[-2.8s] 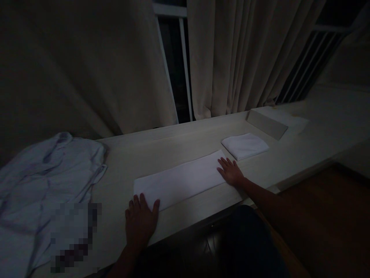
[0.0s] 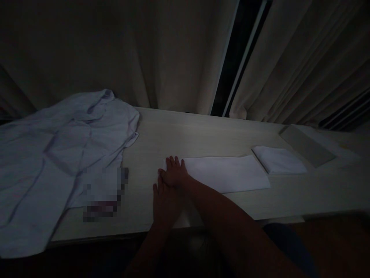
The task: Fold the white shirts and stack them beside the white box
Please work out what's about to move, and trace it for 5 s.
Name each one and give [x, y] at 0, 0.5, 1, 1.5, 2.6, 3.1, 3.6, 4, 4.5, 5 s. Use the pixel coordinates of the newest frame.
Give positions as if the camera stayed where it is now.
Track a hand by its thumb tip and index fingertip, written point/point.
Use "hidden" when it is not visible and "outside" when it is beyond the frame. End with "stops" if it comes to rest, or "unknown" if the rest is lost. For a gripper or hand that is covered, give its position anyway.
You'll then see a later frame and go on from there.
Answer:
left hand: [179, 189]/[175, 174] [183, 202]/[168, 188] [183, 207]/[167, 194] [181, 204]/[175, 191] [162, 189]/[159, 190] [166, 189]/[159, 193] [161, 180]/[156, 176] [195, 185]/[195, 172] [195, 184]/[193, 170] unknown
right hand: [159, 169]/[167, 158] [161, 156]/[168, 147] [162, 150]/[167, 144] [157, 199]/[156, 189] [155, 167]/[158, 156] [187, 182]/[189, 168] [226, 181]/[226, 169] [195, 205]/[196, 185] [250, 191]/[253, 178] [273, 187]/[268, 180]

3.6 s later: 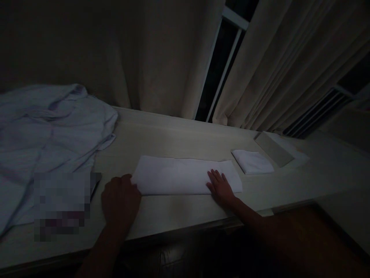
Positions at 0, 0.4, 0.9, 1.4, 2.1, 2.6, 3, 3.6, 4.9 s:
left hand: [142, 184]/[137, 181] [178, 189]/[179, 176] [178, 188]/[177, 174] unknown
right hand: [209, 183]/[209, 172] [178, 209]/[179, 188] [230, 192]/[232, 179] [249, 186]/[245, 180] [234, 188]/[233, 179] [223, 172]/[229, 166] [221, 165]/[228, 161] [222, 164]/[227, 160] [219, 171]/[218, 162]

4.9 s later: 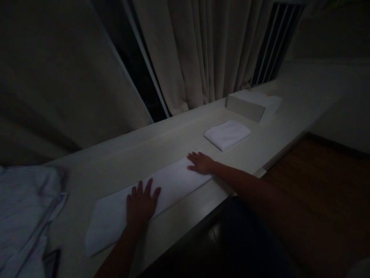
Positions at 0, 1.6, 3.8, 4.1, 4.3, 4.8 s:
right hand: [188, 169]/[187, 158] [191, 164]/[190, 154] [194, 162]/[194, 151] [196, 162]/[195, 151] [181, 173]/[180, 159] [186, 186]/[185, 170]

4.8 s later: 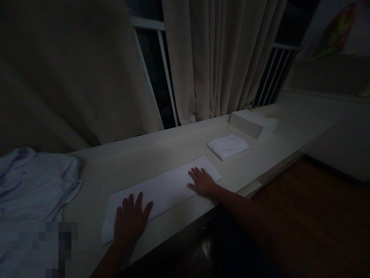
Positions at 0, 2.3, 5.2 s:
left hand: [149, 206]/[141, 194] [136, 202]/[122, 198] [113, 230]/[117, 228]
right hand: [189, 185]/[189, 172] [198, 170]/[204, 161] [219, 178]/[218, 171]

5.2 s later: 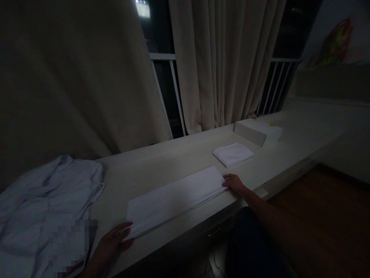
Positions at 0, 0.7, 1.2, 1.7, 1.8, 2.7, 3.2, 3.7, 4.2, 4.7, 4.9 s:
left hand: [131, 224]/[133, 224] [131, 229]/[131, 224] [136, 233]/[131, 225] unknown
right hand: [223, 184]/[223, 177] [225, 183]/[226, 176] [187, 224]/[181, 213] [191, 211]/[187, 204] [195, 201]/[192, 197] [198, 199]/[198, 197] [197, 200]/[198, 196] [200, 197]/[198, 195] [193, 209]/[195, 190] stops

